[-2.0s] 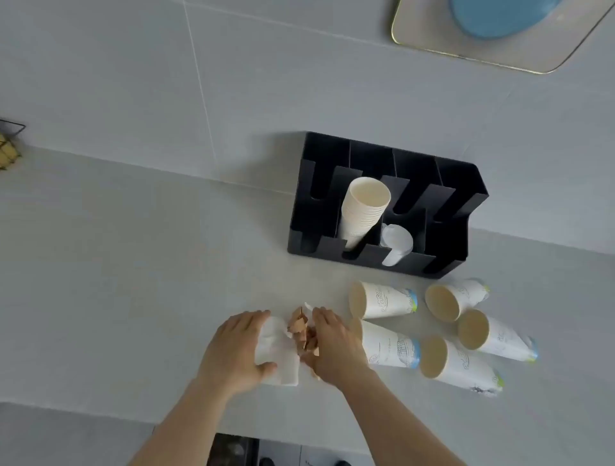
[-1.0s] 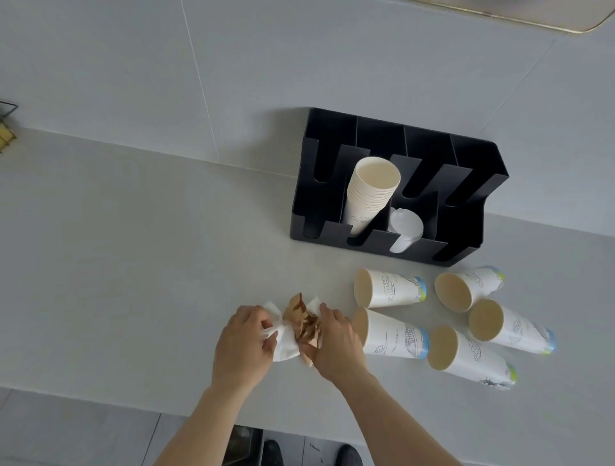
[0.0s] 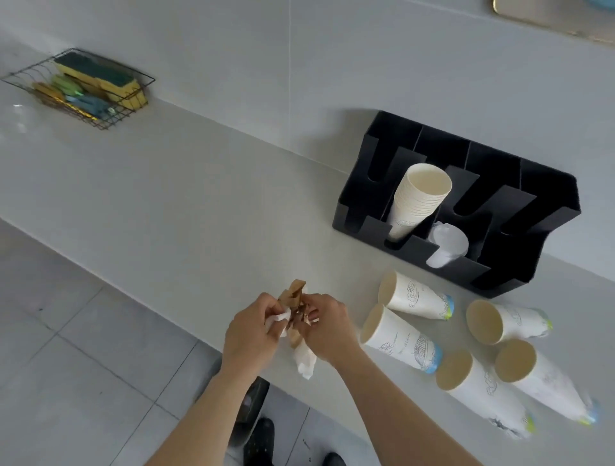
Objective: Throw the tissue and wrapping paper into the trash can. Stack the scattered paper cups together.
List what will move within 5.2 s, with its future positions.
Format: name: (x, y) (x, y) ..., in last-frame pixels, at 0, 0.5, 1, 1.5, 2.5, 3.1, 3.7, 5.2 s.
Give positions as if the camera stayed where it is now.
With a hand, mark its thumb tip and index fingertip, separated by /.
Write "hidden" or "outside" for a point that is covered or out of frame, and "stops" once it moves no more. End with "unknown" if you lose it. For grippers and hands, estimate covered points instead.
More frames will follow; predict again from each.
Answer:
white tissue: (279, 319) (198, 392) (183, 439) (211, 424) (211, 399) (211, 399) hidden hidden
crumpled brown wrapping paper: (297, 307) (223, 361) (208, 411) (228, 406) (224, 399) (224, 399) hidden hidden
white printed paper cup: (401, 340) (401, 340) (401, 340) (401, 340) (401, 340) (401, 340) (401, 340) (376, 285)
white printed paper cup: (415, 297) (415, 297) (415, 297) (415, 297) (415, 297) (415, 297) (415, 297) (426, 262)
left hand: (285, 317)/(280, 313) (203, 394)/(197, 397) (178, 436)/(172, 436) (205, 420)/(199, 416) (165, 417)/(154, 399) (191, 349)/(183, 315) (394, 319)/(388, 285) (390, 306)/(393, 244)
right hand: (298, 322)/(295, 315) (224, 389)/(215, 382) (189, 435)/(185, 423) (209, 417)/(208, 407) (185, 414)/(190, 380) (227, 354)/(236, 318) (444, 339)/(457, 310) (413, 274)/(453, 252)

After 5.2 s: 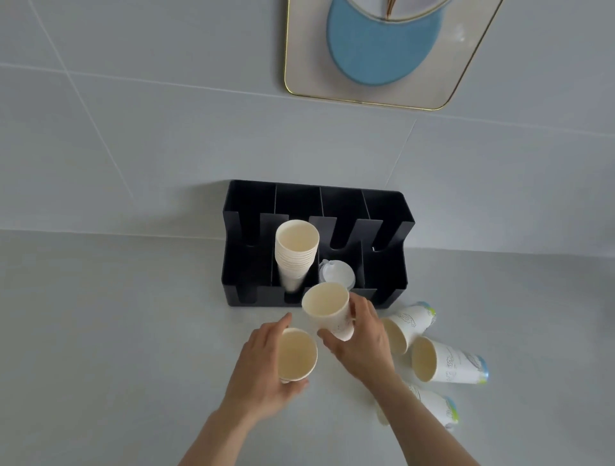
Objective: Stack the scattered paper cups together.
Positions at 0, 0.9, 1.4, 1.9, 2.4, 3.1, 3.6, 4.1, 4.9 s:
white printed paper cup: (293, 356) (296, 377) (310, 374) (325, 378) (319, 379) (310, 378) (320, 376) (338, 375) (338, 379)
white printed paper cup: (329, 308) (304, 353) (315, 354) (330, 360) (322, 363) hidden hidden hidden hidden
white printed paper cup: (428, 406) (428, 406) (428, 406) (395, 397) (351, 313) (321, 358) (325, 358) (344, 357) (344, 362)
white printed paper cup: (449, 362) (449, 362) (449, 362) (449, 362) (449, 362) (449, 362) (449, 362) (444, 363) (409, 314)
left hand: (311, 380)/(291, 313) (321, 393)/(292, 333) (328, 391)/(309, 339) (343, 399)/(327, 345) (338, 402)/(321, 349) (335, 396)/(313, 343) (340, 399)/(318, 343) (360, 396)/(340, 340) (358, 402)/(343, 346)
right hand: (320, 336)/(344, 297) (306, 382)/(327, 327) (369, 381)/(373, 342) (393, 421)/(399, 374) (346, 347)/(373, 295) (318, 385)/(337, 327) (374, 356)/(388, 328) (444, 391)/(452, 340) (417, 331)/(428, 308)

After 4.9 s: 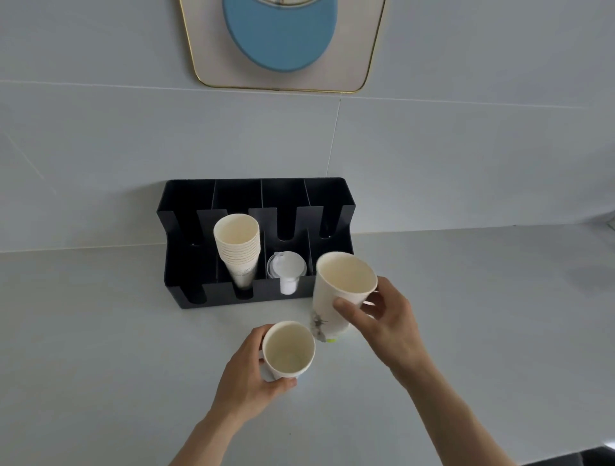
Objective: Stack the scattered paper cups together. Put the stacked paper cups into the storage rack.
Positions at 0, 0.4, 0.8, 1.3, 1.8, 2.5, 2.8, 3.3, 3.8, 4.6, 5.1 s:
white printed paper cup: (284, 366) (268, 370) (266, 368) (270, 365) (273, 363) (273, 363) (271, 368) (270, 373) (272, 375) (268, 339) (251, 232)
white printed paper cup: (288, 349) (254, 360) hidden hidden hidden hidden hidden hidden hidden hidden hidden
white printed paper cup: (339, 292) (274, 330) (272, 344) (273, 345) (275, 343) (276, 345) (273, 359) hidden hidden hidden hidden
white printed paper cup: (353, 309) (353, 309) (353, 309) (353, 309) (371, 325) (316, 281) (275, 308) (272, 344) (272, 346) (265, 306) (239, 181)
left hand: (297, 384)/(281, 332) (287, 380)/(264, 331) (285, 382)/(263, 329) (284, 380)/(264, 330) (286, 381)/(266, 330) (285, 381)/(267, 331) (289, 379)/(268, 333) (287, 388)/(264, 326) (252, 348)/(250, 339) (243, 301)/(243, 299) (211, 175)/(220, 180)
right hand: (336, 305)/(352, 283) (268, 358)/(287, 313) (277, 367)/(289, 311) (299, 338)/(308, 307) (392, 349)/(363, 307) (312, 308)/(332, 273) (273, 331)/(291, 290) (274, 376)/(296, 312) (302, 341)/(294, 328) (298, 302)/(286, 297) (276, 170)/(272, 172)

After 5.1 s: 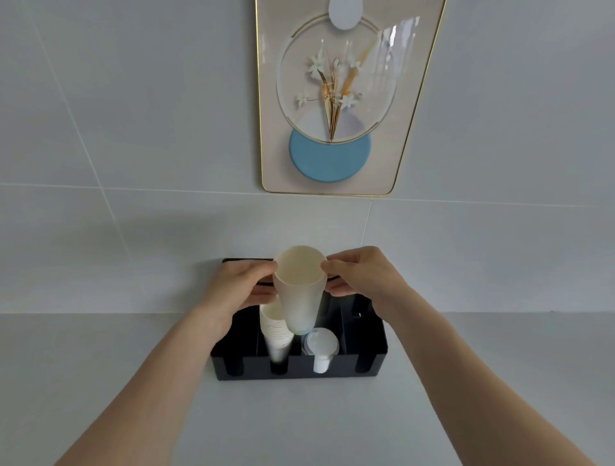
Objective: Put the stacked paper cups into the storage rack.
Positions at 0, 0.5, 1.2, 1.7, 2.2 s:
white printed paper cup: (301, 314) (283, 286) (279, 310) hidden hidden
white printed paper cup: (300, 276) (283, 248) (277, 280) (276, 291) (276, 291)
left hand: (273, 266)/(279, 269) (261, 241)/(265, 245) (259, 279)/(261, 280) (260, 293)/(259, 293) (260, 294)/(256, 293)
right hand: (324, 264)/(320, 264) (307, 244)/(304, 245) (302, 283)/(295, 282) (300, 296)/(292, 293) (299, 295)/(294, 293)

